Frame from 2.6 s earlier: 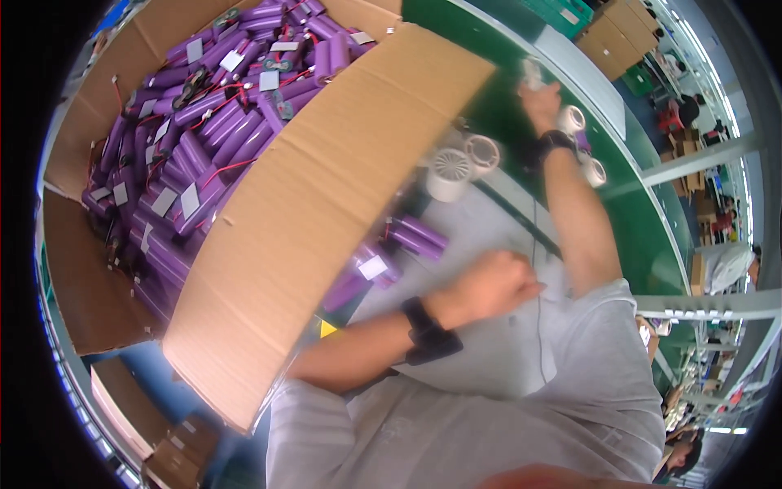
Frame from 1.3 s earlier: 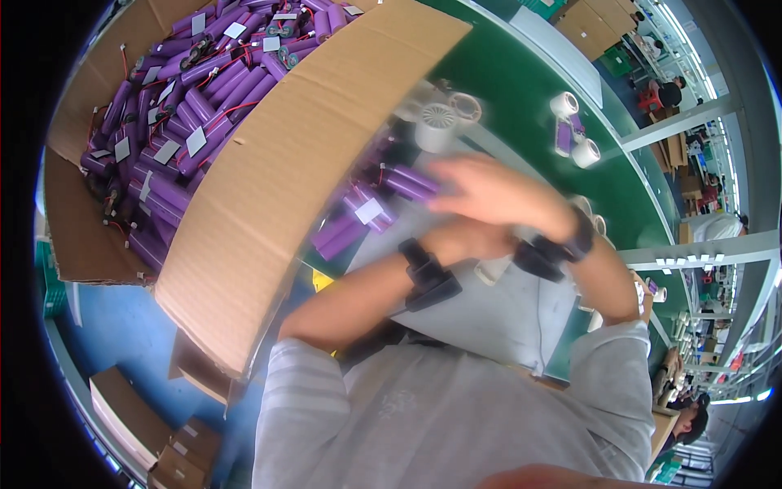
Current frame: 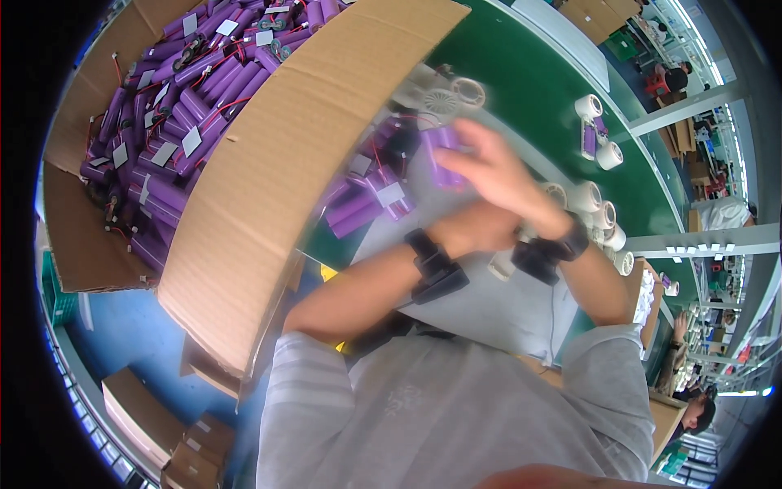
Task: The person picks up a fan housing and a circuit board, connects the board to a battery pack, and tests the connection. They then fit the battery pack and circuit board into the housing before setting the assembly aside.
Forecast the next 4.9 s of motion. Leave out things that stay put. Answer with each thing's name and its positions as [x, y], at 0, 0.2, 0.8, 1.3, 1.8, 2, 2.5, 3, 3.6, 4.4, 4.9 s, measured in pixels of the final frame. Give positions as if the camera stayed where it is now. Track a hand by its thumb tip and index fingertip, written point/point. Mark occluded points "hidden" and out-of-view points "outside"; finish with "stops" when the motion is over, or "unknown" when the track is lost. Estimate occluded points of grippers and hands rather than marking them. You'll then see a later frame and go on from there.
white handheld fan housing: [507, 259] [516, 253] [524, 242] [521, 238] [522, 237] [523, 232] [518, 235] stops
small circuit board: hidden hidden [511, 237] [498, 237] [499, 242] [497, 242] [493, 230] [497, 232] [490, 228] [492, 231] [499, 228]
purple battery pack: [442, 155] [531, 195] [725, 437] [554, 261] [535, 257] [534, 257] [546, 261] [539, 269] [524, 267] hidden hidden
left hand: [518, 239]/[525, 217] [517, 243]/[527, 220] [506, 249]/[508, 231] [498, 251]/[503, 234] [487, 239]/[506, 233] [491, 250]/[513, 243] [492, 242]/[504, 233] [497, 245]/[506, 240] [500, 246]/[503, 243] [491, 248]/[504, 236] [493, 242]/[505, 221]
right hand: [436, 159]/[436, 155] [536, 187]/[525, 152] [719, 424]/[719, 406] [525, 264]/[538, 249] [509, 254]/[529, 244] [508, 251]/[528, 243] [525, 248]/[530, 246] [517, 251]/[524, 247] [501, 256]/[511, 252] [505, 253]/[506, 239] [505, 252]/[506, 238]

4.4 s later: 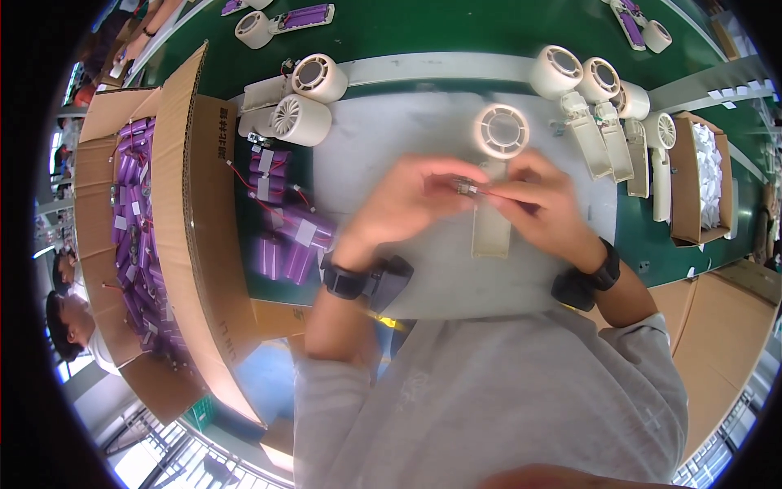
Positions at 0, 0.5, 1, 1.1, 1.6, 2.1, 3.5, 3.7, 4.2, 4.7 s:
small circuit board: [464, 187] [469, 180] [471, 182] [470, 184] [474, 180] [485, 182] [497, 182] [498, 180] [497, 191] [495, 191]
left hand: [473, 205]/[482, 184] [470, 200]/[475, 167] [470, 203]/[476, 173] [470, 206]/[476, 175] [470, 205]/[483, 171] [468, 200]/[499, 168] [469, 199]/[488, 180] [469, 200]/[489, 179] [475, 210]/[490, 180] [472, 209]/[485, 185]
right hand: [496, 200]/[485, 188] [497, 198]/[485, 186] [500, 199]/[487, 189] [500, 201]/[488, 192] [497, 204]/[488, 194] [491, 200]/[494, 167] [494, 198]/[497, 173] [500, 193]/[502, 172] [500, 199]/[507, 185] [500, 199]/[503, 185]

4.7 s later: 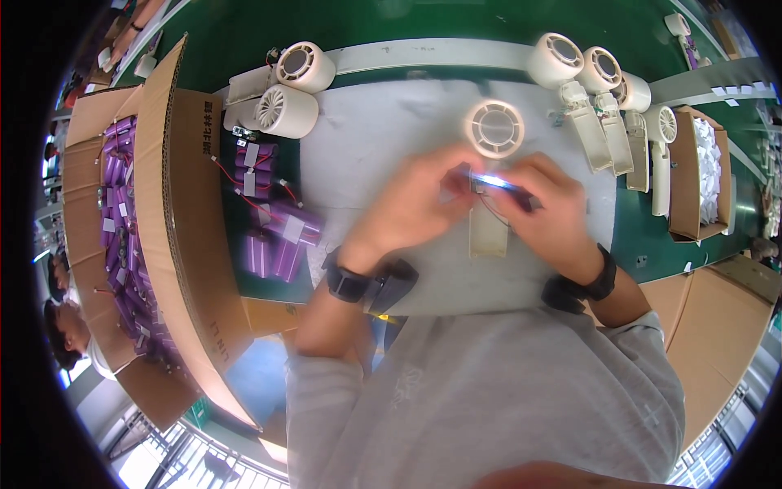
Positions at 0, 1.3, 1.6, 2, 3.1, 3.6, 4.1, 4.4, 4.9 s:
white handheld fan housing: [491, 169] [494, 172] [493, 176] [488, 174] [466, 172] [455, 170] [451, 175] [466, 168] [470, 162]
small circuit board: [490, 182] [490, 186] [496, 188] [481, 184] [457, 183] [446, 175] [441, 174] [451, 172] [469, 169]
purple battery pack: [525, 199] [520, 207] [526, 214] [524, 212] [507, 215] [505, 212] [537, 207] [537, 207] [523, 222]
left hand: [465, 201]/[479, 176] [467, 190]/[500, 179] [472, 190]/[498, 179] [465, 197]/[497, 178] [446, 196]/[472, 177] [432, 190]/[457, 169] [426, 190]/[452, 169] [445, 189]/[470, 164] [453, 182]/[477, 156]
right hand: [495, 190]/[497, 176] [497, 195]/[505, 186] [536, 213]/[539, 193] [541, 220]/[543, 205] [519, 225]/[523, 217] [512, 221]/[514, 208] [665, 175]/[668, 164] [613, 193]/[624, 169] [503, 233]/[501, 212]

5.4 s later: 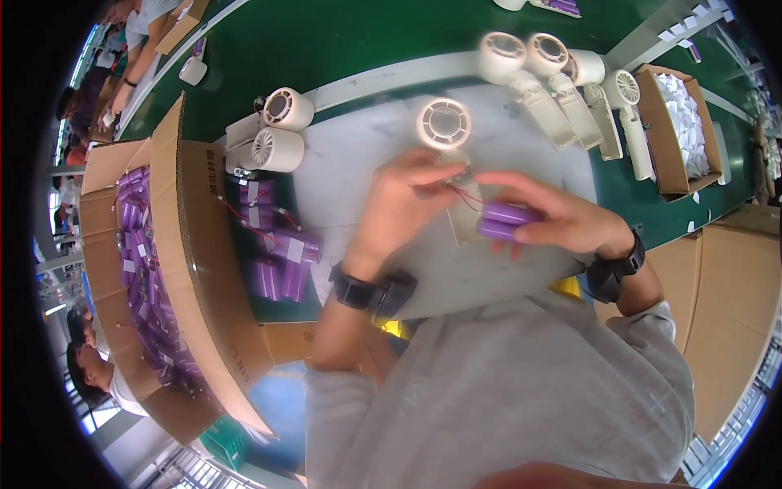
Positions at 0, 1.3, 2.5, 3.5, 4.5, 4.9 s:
white handheld fan housing: [455, 167] [460, 166] [462, 168] [459, 166] [493, 158] [419, 2]
purple battery pack: [508, 222] [481, 218] [474, 212] [470, 212] [500, 208] [431, 19]
left hand: [448, 196]/[463, 163] [456, 188]/[466, 165] [452, 191]/[468, 163] [456, 209]/[467, 165] [481, 207]/[487, 162] [417, 143]/[402, 113]
right hand: [515, 243]/[477, 182] [491, 250]/[475, 188] [490, 241]/[485, 215] [476, 238]/[478, 203] [498, 243]/[483, 191] [471, 143]/[455, 109]

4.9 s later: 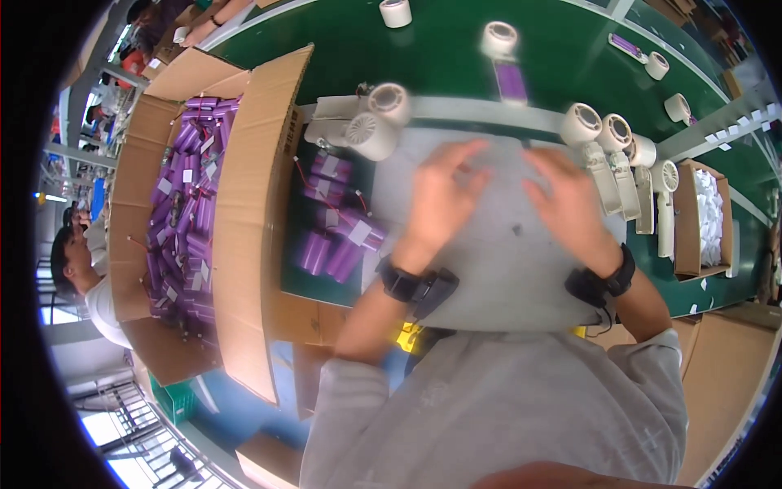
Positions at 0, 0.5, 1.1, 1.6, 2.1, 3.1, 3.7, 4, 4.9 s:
purple battery pack: [359, 231] [359, 231] [466, 205] [552, 186] [548, 177] [541, 175] [525, 184] [532, 198] [531, 205]
left hand: [487, 172]/[484, 142] [319, 178]/[299, 163] [424, 217]/[425, 211] [536, 158]/[539, 169] [521, 145]/[534, 157] [507, 132]/[521, 147] [512, 139]/[518, 152] [527, 159]/[528, 169] [529, 165]/[530, 176]
right hand: [530, 187]/[527, 153] [510, 215]/[511, 211] [499, 218]/[503, 189] [506, 195]/[520, 156] [530, 215]/[525, 165] [535, 206]/[518, 179] [520, 211]/[516, 219] [517, 216]/[518, 228] [521, 221]/[519, 231]

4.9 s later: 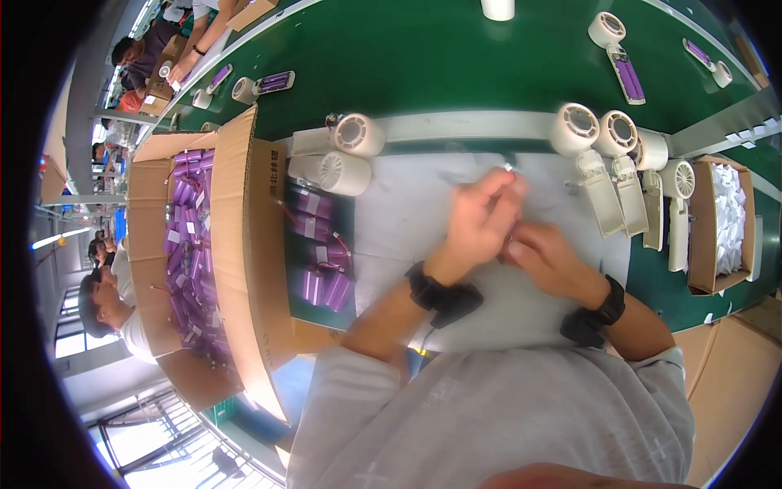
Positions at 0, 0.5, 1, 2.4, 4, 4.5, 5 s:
left hand: [514, 185]/[517, 194] [512, 182]/[516, 192] [515, 182]/[519, 189] [512, 182]/[518, 192] [493, 165]/[507, 173] [495, 170]/[507, 175] [491, 165]/[505, 173]
right hand: [510, 242]/[510, 250] [510, 237]/[511, 247] [511, 240]/[511, 249] [519, 245]/[519, 253] [521, 239]/[525, 252] stops

